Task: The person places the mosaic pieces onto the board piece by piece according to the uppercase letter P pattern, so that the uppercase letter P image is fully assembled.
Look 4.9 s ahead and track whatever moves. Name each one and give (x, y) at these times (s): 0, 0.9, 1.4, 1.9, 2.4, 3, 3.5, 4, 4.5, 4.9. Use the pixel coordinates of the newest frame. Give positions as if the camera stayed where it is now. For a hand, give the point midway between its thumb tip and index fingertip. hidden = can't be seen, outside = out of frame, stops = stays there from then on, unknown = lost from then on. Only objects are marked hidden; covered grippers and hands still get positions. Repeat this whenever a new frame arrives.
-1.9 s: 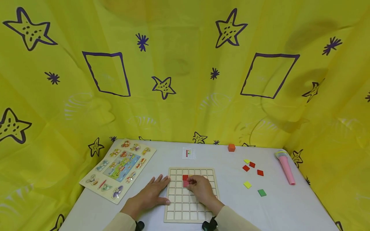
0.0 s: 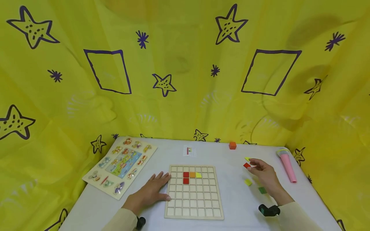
red square tile: (260, 171) (259, 172) (257, 173) (258, 171) (253, 164) (235, 163) (221, 166) (205, 171) (191, 179) (187, 184)
right hand: (251, 165) (265, 172) (263, 173) (262, 172) (257, 166) (239, 165) (225, 167) (209, 172) (195, 180) (190, 186)

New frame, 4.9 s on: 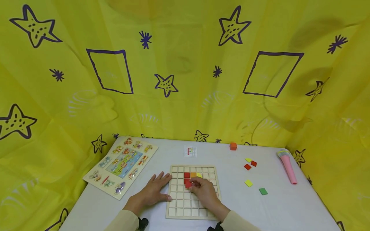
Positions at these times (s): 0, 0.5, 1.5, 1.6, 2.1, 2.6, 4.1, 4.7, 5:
right hand: (191, 187) (190, 190) (193, 185) (196, 182) (227, 168) (251, 165) (251, 170) stops

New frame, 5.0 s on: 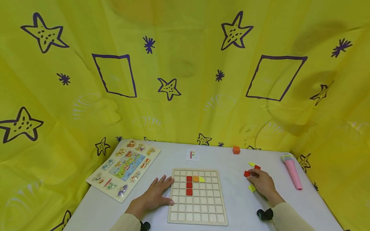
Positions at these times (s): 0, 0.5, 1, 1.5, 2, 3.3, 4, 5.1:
red square tile: (247, 174) (244, 171) (234, 173) (220, 177) (204, 184) (189, 199) stops
right hand: (252, 176) (249, 173) (239, 174) (225, 179) (207, 185) (193, 202) (192, 201) (226, 174)

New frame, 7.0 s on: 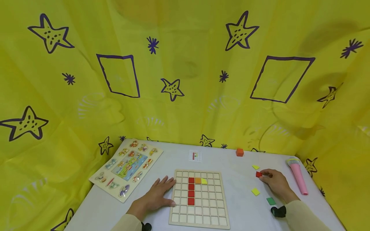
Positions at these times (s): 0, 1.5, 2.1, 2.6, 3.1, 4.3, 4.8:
red square tile: (259, 174) (234, 166) (219, 172) (208, 184) (197, 201) (191, 209) (191, 209)
right hand: (264, 176) (238, 166) (223, 173) (212, 186) (200, 202) (194, 212) (208, 196)

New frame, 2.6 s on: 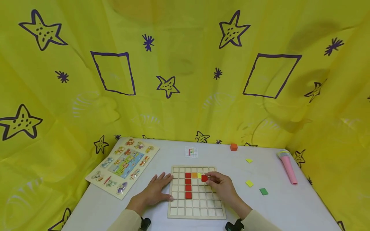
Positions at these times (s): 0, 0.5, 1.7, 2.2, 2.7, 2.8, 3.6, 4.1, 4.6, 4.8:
red square tile: (205, 178) (194, 195) (189, 203) stops
green square tile: (264, 191) (264, 191) (264, 191) (264, 191) (264, 191) (264, 191) (264, 191) (262, 186) (262, 180) (261, 178)
right hand: (208, 179) (197, 196) (192, 205) (205, 190) (236, 181) (242, 181) (264, 190) (266, 187) (267, 182) (266, 180)

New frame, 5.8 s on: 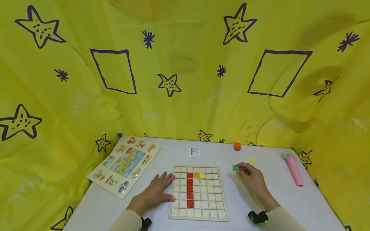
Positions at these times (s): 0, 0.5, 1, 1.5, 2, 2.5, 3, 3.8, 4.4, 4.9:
green square tile: (235, 168) (222, 169) (208, 175) (198, 186) stops
right hand: (241, 169) (227, 170) (212, 176) (202, 187) (200, 190) (200, 190) (209, 183) (243, 174) (259, 162) (257, 162)

